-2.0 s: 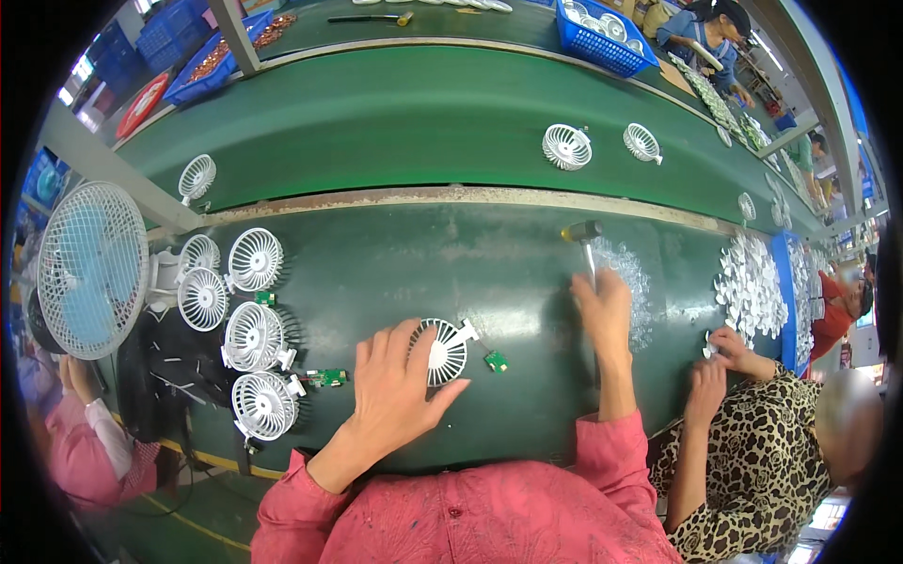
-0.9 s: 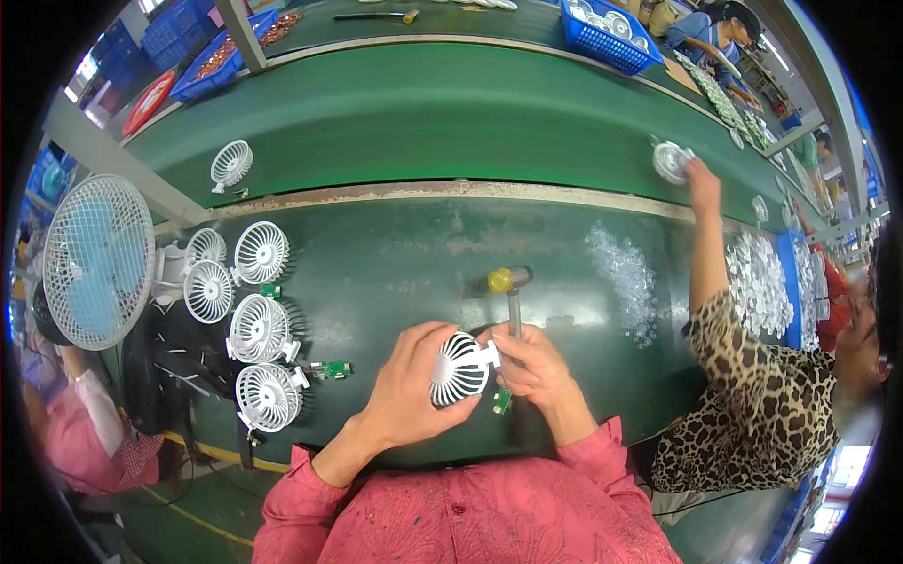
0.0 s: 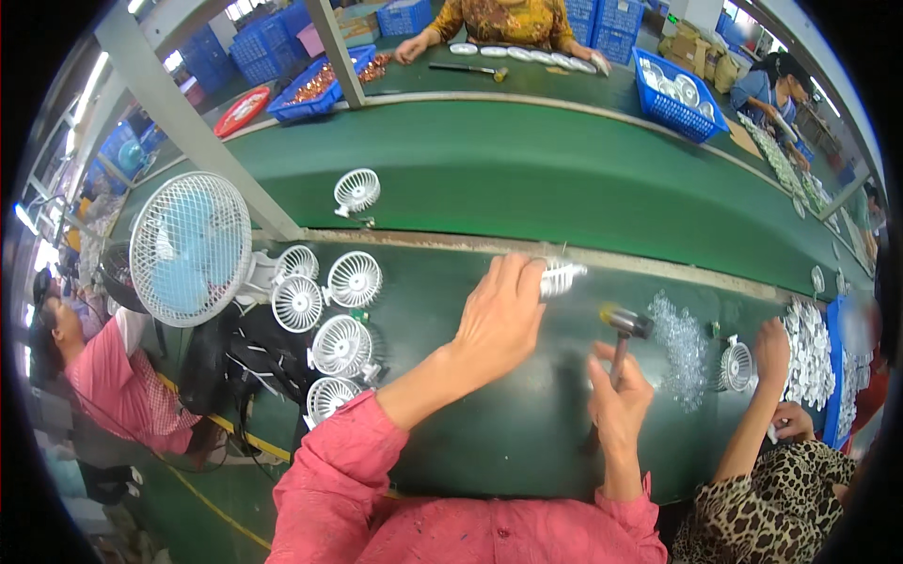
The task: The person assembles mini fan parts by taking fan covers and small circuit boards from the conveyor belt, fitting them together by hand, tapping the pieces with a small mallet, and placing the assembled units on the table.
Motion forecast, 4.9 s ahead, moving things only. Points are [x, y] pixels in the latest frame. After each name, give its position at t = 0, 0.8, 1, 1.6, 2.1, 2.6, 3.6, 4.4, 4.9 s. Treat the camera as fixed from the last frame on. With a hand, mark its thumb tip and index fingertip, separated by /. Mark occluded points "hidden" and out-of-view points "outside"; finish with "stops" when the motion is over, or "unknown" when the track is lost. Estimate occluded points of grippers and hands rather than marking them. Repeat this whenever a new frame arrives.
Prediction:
small mallet with yellow and black head: [619, 352] [604, 375] [578, 374] [585, 343] [577, 345] [569, 366] stops
white fan cover with circuit board: [552, 279] [643, 235] stops
white fan cover with circuit board: [354, 279] [484, 325] [527, 375] [549, 384] [508, 363] [501, 368] [496, 368] [488, 368] [476, 366]
left hand: [542, 316]/[541, 279] [499, 351]/[483, 352] [553, 405]/[543, 401] [509, 393]/[513, 389] [492, 385]/[485, 397] [497, 417]/[504, 394] [491, 387]/[493, 368] [492, 396]/[492, 371] [482, 395]/[484, 366]
right hand: [592, 366]/[596, 355] [576, 383]/[568, 381] [563, 387]/[559, 393] [579, 353]/[576, 383] [583, 365]/[587, 344] [523, 415]/[531, 407] [515, 420]/[511, 392] [509, 415]/[506, 399] [508, 419]/[507, 406]

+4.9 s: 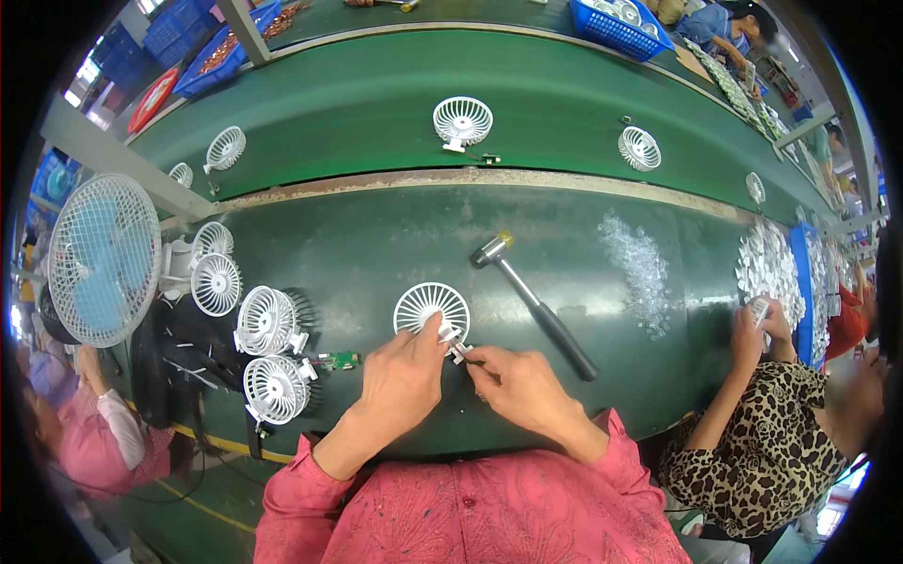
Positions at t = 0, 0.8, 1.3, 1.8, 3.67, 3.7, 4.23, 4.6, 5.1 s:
small mallet with yellow and black head: [533, 302] [533, 302] [533, 302] [533, 302] [583, 291] [593, 287] [605, 245] [565, 273] [509, 312]
white fan cover with circuit board: [430, 319] [423, 317] [417, 311] [408, 318] [428, 357] [429, 357] [427, 356] [429, 359] [447, 370]
left hand: [442, 349]/[440, 316] [449, 365]/[445, 337] [442, 360]/[437, 335] [432, 370]/[429, 346] [427, 390]/[439, 369] [424, 388]/[435, 366] [430, 384]/[429, 352] [453, 384]/[434, 325] [460, 399]/[455, 335]
right hand: [477, 370]/[472, 355] [470, 369]/[470, 363] [469, 360]/[471, 358] [463, 365]/[461, 351] [561, 310]/[569, 313] [574, 301]/[582, 302] [602, 252]/[608, 248] [547, 294]/[546, 288] [498, 329]/[482, 339]

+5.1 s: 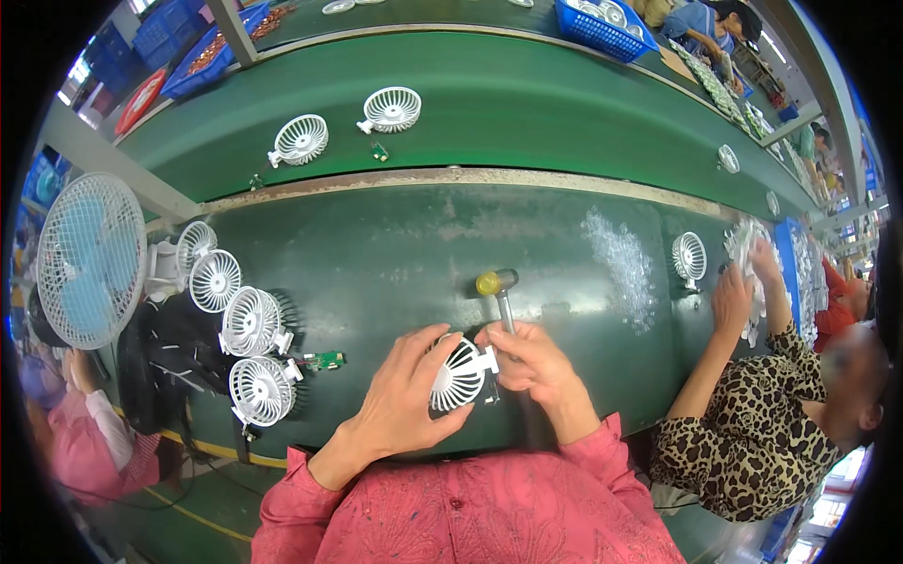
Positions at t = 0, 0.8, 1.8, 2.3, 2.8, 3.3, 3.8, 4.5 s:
small mallet with yellow and black head: [506, 313] [505, 325] [591, 356] [489, 286] [446, 295] [443, 283] [455, 339] [467, 327]
white fan cover with circuit board: [453, 372] [444, 366] [262, 137] stops
white fan cover with circuit board: [301, 140] [301, 140] [301, 140] [371, 300] [388, 322] [372, 306] [364, 294] [371, 306]
left hand: [461, 401]/[457, 337] [457, 392]/[445, 327] [335, 175]/[335, 168] [402, 375]/[410, 353] [394, 376]/[387, 373] [409, 331]/[431, 330] [391, 319]/[413, 323] [408, 335]/[420, 333]
right hand: [497, 330]/[482, 340] [476, 350]/[471, 333] [549, 338]/[536, 362] [468, 302]/[474, 300] [442, 313]/[451, 308] [437, 294]/[448, 278] [429, 366]/[437, 346] [452, 359]/[459, 338]

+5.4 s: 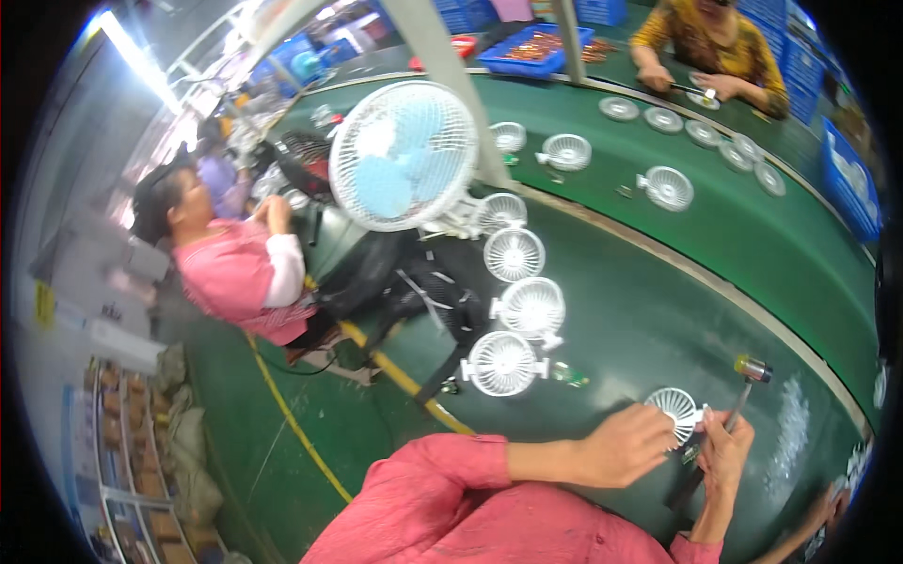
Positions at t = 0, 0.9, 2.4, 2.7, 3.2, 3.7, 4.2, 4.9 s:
small mallet with yellow and black head: [734, 413] [717, 430] [742, 362] [712, 381] [691, 386] [697, 388] [715, 392] [727, 386]
white fan cover with circuit board: [670, 417] [669, 408] hidden [673, 392] [671, 409] [674, 415] [689, 403] [616, 138]
white fan cover with circuit board: [505, 137] [505, 137] [505, 137] [505, 137] [505, 137] [505, 137] [505, 137] [622, 169]
left hand: [656, 460]/[670, 440] [637, 444]/[651, 431] [628, 438]/[646, 388] [637, 435]/[656, 378] [636, 443]/[655, 388] [635, 447]/[653, 385] [647, 426]/[653, 368] [593, 204]/[614, 185]
right hand: [709, 412]/[707, 423] [714, 434]/[717, 431] [712, 371]/[707, 365] [693, 392]/[685, 401] [674, 397]/[661, 409] [680, 403]/[664, 407] [685, 399]/[682, 398] [705, 384]/[696, 388]

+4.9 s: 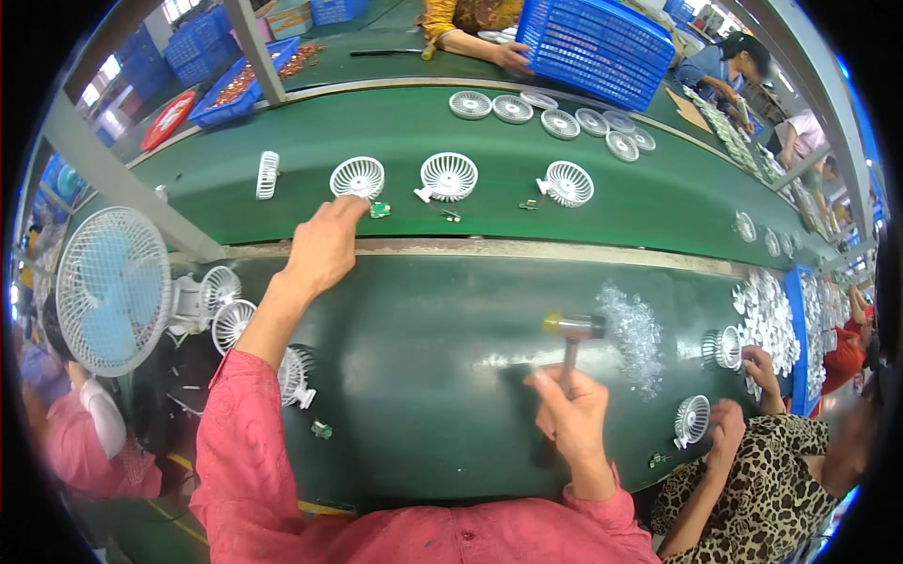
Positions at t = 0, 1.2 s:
small mallet with yellow and black head: [569, 364] [476, 359]
white fan cover with circuit board: [357, 180] [437, 386]
left hand: [339, 233]/[355, 202] [418, 461]/[424, 443]
right hand: [539, 375]/[532, 381] [466, 376]/[473, 363]

